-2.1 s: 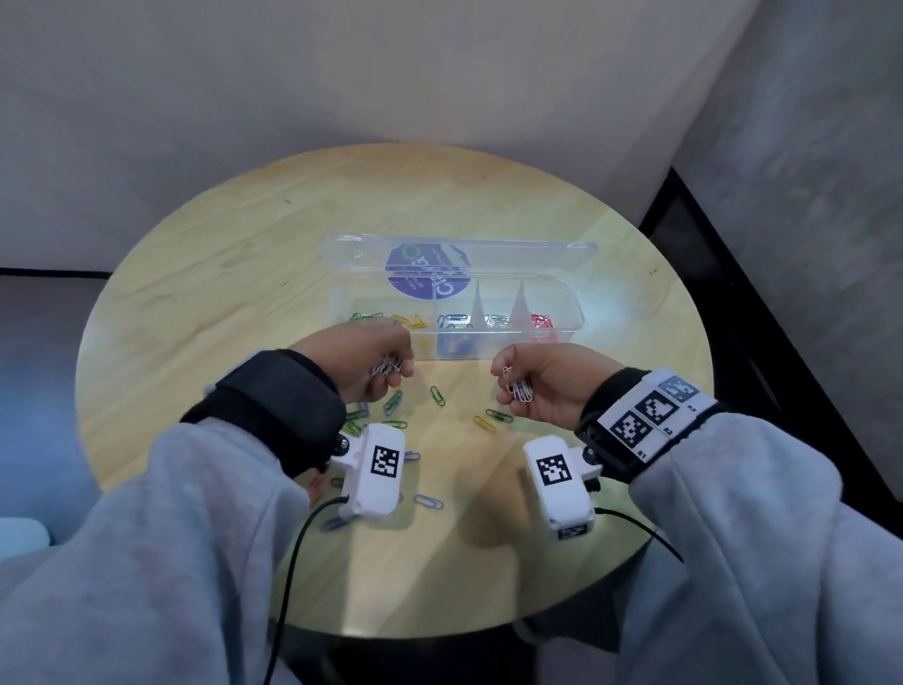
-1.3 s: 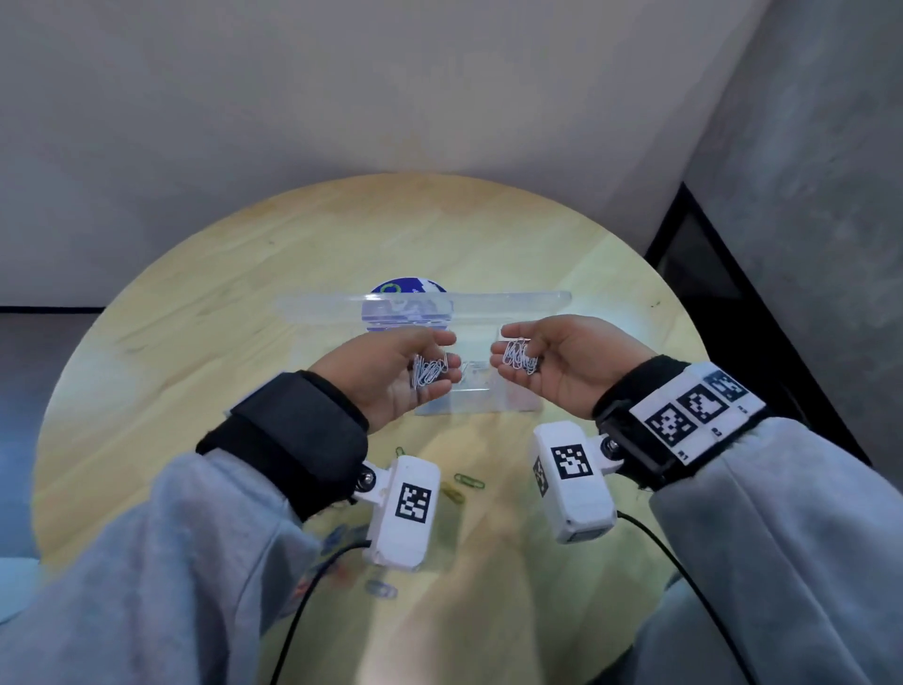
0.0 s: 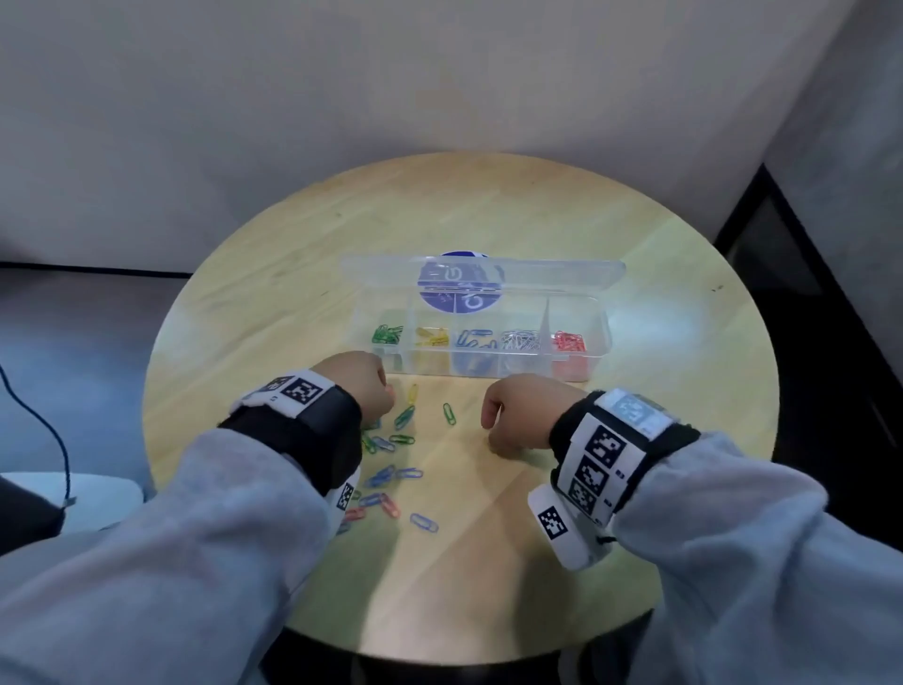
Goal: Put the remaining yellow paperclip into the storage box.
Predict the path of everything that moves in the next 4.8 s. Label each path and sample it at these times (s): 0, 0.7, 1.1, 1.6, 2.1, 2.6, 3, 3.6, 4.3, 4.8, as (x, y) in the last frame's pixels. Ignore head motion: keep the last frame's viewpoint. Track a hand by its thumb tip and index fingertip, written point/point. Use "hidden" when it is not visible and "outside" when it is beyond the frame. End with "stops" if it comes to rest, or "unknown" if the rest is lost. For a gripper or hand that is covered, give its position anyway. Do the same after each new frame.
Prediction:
bunch of yellow paperclips: hidden hidden hidden hidden hidden hidden hidden (373, 442) (408, 370) hidden
left hand: (386, 387)/(380, 393) (415, 403)/(402, 404) (412, 408)/(403, 408) (294, 401)/(298, 393) (321, 442)/(311, 448) (343, 472)/(341, 456) (329, 462)/(328, 467) (344, 426)/(327, 426) (308, 400)/(310, 398) (333, 446)/(349, 431)
right hand: (501, 434)/(487, 429) (504, 448)/(501, 451) (503, 447)/(497, 449) (470, 396)/(451, 405) (362, 452)/(346, 436) (360, 452)/(352, 435) (383, 452)/(380, 452) (382, 451)/(348, 445) (405, 359)/(383, 357) (430, 313)/(417, 301)

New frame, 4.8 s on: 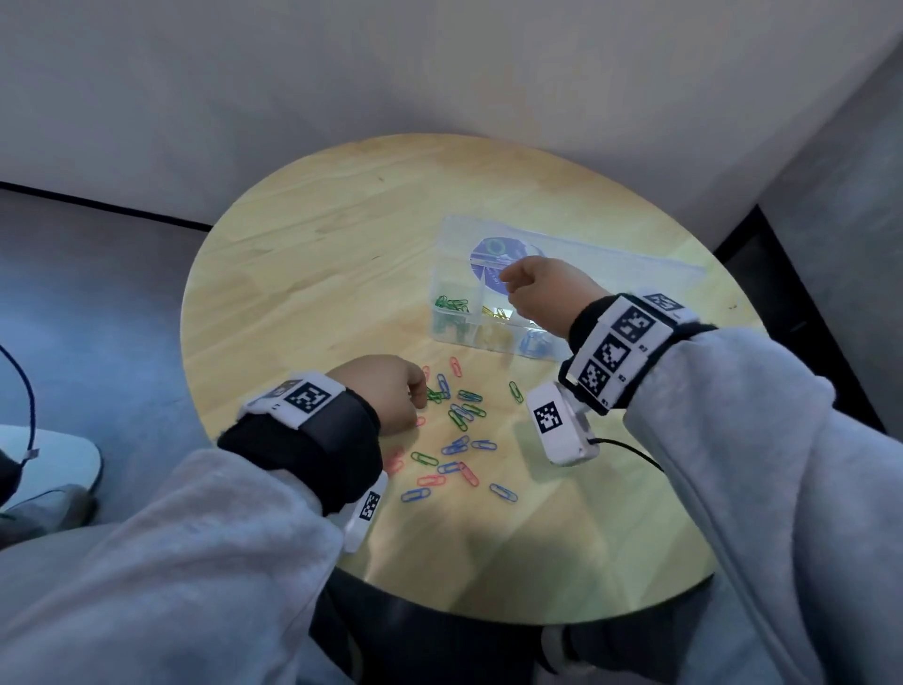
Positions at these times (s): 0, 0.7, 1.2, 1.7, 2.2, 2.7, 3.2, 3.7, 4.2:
bunch of red paperclips: hidden hidden hidden hidden hidden (472, 420) (506, 398) hidden hidden
left hand: (414, 411)/(426, 398) (407, 418)/(404, 417) (382, 378)/(412, 384) (399, 449)/(387, 440) (396, 471)/(387, 461) (382, 464)/(377, 456) (374, 366)/(371, 360) (394, 356)/(398, 356) (389, 466)/(370, 454)
right hand: (520, 291)/(499, 278) (465, 468)/(476, 469) (473, 450)/(470, 443) (445, 468)/(440, 467) (441, 473)/(435, 481) (477, 428)/(483, 426) (505, 395)/(494, 385) (473, 371)/(470, 373) (472, 380)/(472, 377)

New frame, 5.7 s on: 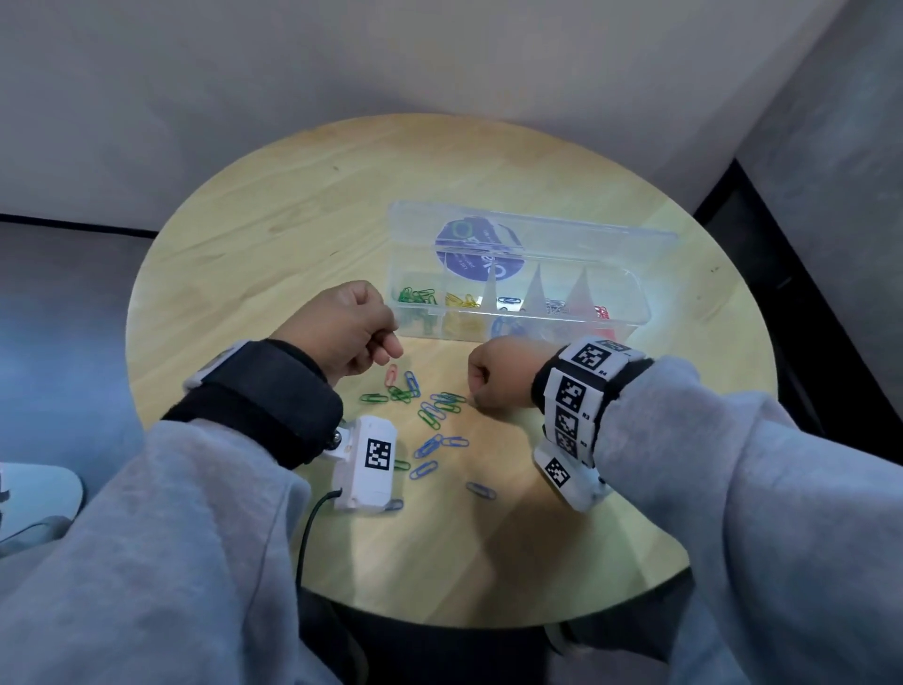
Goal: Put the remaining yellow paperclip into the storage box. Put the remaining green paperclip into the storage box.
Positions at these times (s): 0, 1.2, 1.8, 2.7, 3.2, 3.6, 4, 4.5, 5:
bunch of red paperclips: hidden (578, 359) (655, 296) hidden hidden hidden hidden hidden hidden
green paperclip: (488, 381) (488, 381) (488, 381) (488, 381) (490, 384) (492, 398) (384, 333) hidden hidden
green paperclip: hidden (560, 411) (560, 411) (560, 411) (552, 410) (545, 418) (547, 382) hidden hidden
left hand: (388, 323)/(377, 315) (422, 355)/(415, 357) (605, 282)/(601, 282) (472, 338)/(476, 342) (474, 382)/(496, 372) (477, 388)/(489, 391) (380, 341)/(396, 314) (354, 384)/(355, 387) (365, 408)/(374, 398)
right hand: (471, 395)/(482, 395) (577, 353)/(551, 344) (663, 293)/(644, 277) (573, 366)/(579, 366) (562, 409)/(551, 398) (557, 408)/(560, 414) (549, 388)/(537, 378) (456, 390)/(461, 397) (396, 400)/(397, 379)

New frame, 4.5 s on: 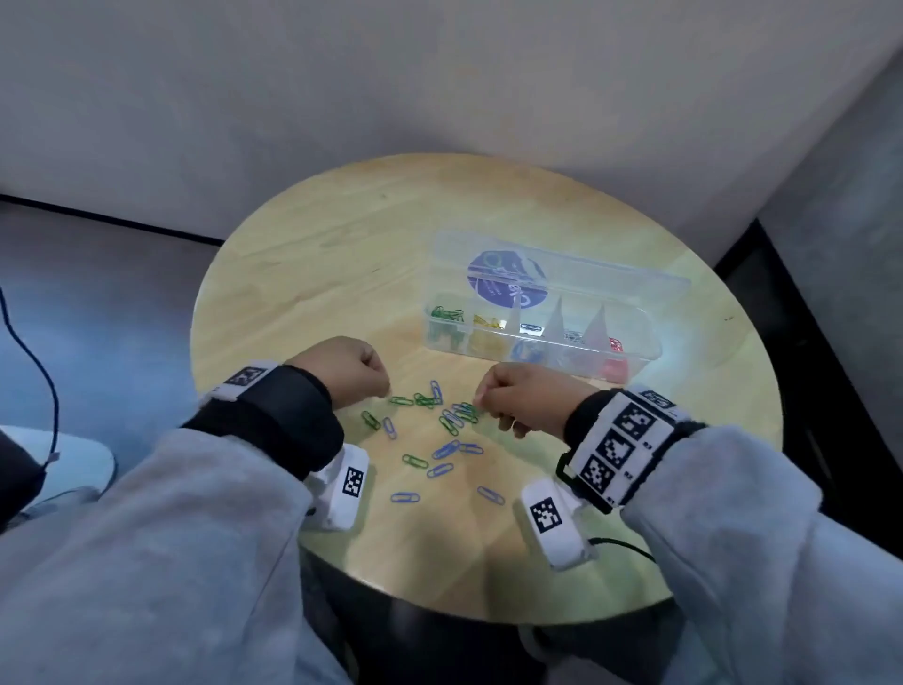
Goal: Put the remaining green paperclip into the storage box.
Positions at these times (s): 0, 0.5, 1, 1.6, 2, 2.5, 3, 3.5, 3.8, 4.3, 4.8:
green paperclip: (371, 419) (371, 419) (371, 419) (371, 419) (369, 421) (376, 421) (404, 383) (388, 354) hidden hidden hidden
bunch of green paperclips: hidden hidden hidden (336, 387) hidden hidden hidden (366, 368) (374, 412) hidden hidden
left hand: (386, 385)/(387, 387) (393, 408)/(402, 400) (391, 394)/(380, 388) (371, 368)/(364, 366) (354, 409)/(368, 396) (359, 421)/(368, 418) (390, 387)/(385, 385) (372, 359)/(404, 356) (407, 400)/(408, 404) (422, 434)/(415, 427) (420, 451)/(423, 451)
right hand: (477, 400)/(481, 406) (420, 404)/(423, 387) (430, 425)/(439, 419) (498, 383)/(490, 373) (486, 412)/(491, 403) (476, 403)/(476, 405) (479, 408)/(491, 406) (497, 392)/(480, 384) (500, 396)/(486, 400) (474, 416)/(476, 413) (470, 434)/(476, 431)

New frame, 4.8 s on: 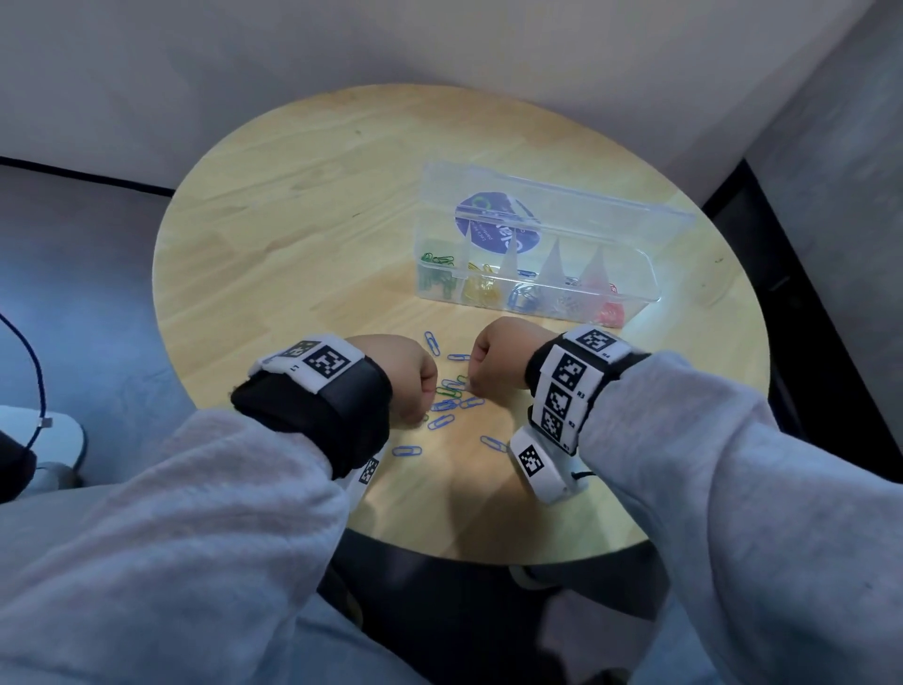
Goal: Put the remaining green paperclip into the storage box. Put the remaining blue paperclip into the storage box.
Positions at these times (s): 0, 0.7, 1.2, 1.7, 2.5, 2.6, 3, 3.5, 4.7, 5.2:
bunch of green paperclips: hidden hidden hidden (365, 301) (389, 258) (399, 238) (427, 220) (451, 246) hidden hidden
bunch of green paperclips: hidden (496, 370) (491, 368) (495, 344) (502, 303) (509, 273) (488, 240) (451, 246) hidden hidden
left hand: (420, 404)/(423, 403) (407, 413)/(400, 406) (386, 328)/(382, 327) (401, 303)/(378, 282) (391, 204)/(412, 222) (395, 182)/(423, 201) (420, 171)/(450, 186) (426, 228)/(441, 222) (404, 353)/(405, 360) (435, 358)/(439, 358)
right hand: (470, 385)/(476, 381) (479, 362)/(468, 366) (463, 367)/(467, 351) (446, 381)/(441, 377) (473, 305)/(480, 291) (479, 269)/(477, 261) (468, 236)/(459, 226) (486, 240)/(475, 227) (462, 392)/(458, 381) (484, 410)/(481, 403)

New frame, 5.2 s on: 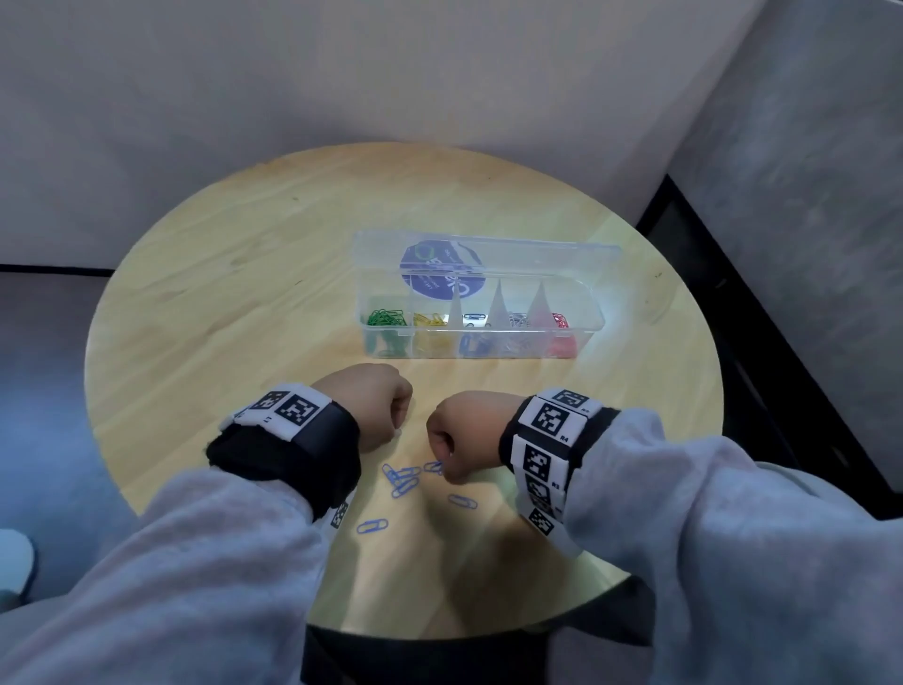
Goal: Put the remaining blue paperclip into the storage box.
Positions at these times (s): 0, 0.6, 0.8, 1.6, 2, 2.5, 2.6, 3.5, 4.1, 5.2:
bunch of blue paperclips: hidden hidden hidden hidden (351, 417) (351, 428) (351, 430) (349, 451) hidden hidden
bunch of blue paperclips: hidden hidden (454, 427) (465, 441) (470, 449) (480, 448) (482, 448) (501, 447) (473, 456) (546, 360)
blue paperclip: hidden (389, 474) (389, 474) (389, 474) (389, 474) (389, 474) (389, 474) (389, 474) (384, 482) (427, 375)
left hand: (392, 421)/(395, 422) (380, 421)/(389, 414) (383, 418)/(391, 416) (374, 434)/(385, 428) (354, 406)/(359, 413) (356, 433)/(352, 428) (365, 468)/(349, 456) (371, 449)/(362, 443) (391, 465)/(364, 452) (433, 371)/(433, 370)
right hand: (449, 467)/(444, 460) (454, 449)/(461, 441) (460, 432)/(456, 422) (439, 474)/(444, 473) (453, 448)/(448, 437) (394, 497)/(399, 466) (395, 487)/(401, 474) (475, 451)/(466, 443) (447, 502)/(460, 488) (522, 352)/(510, 345)

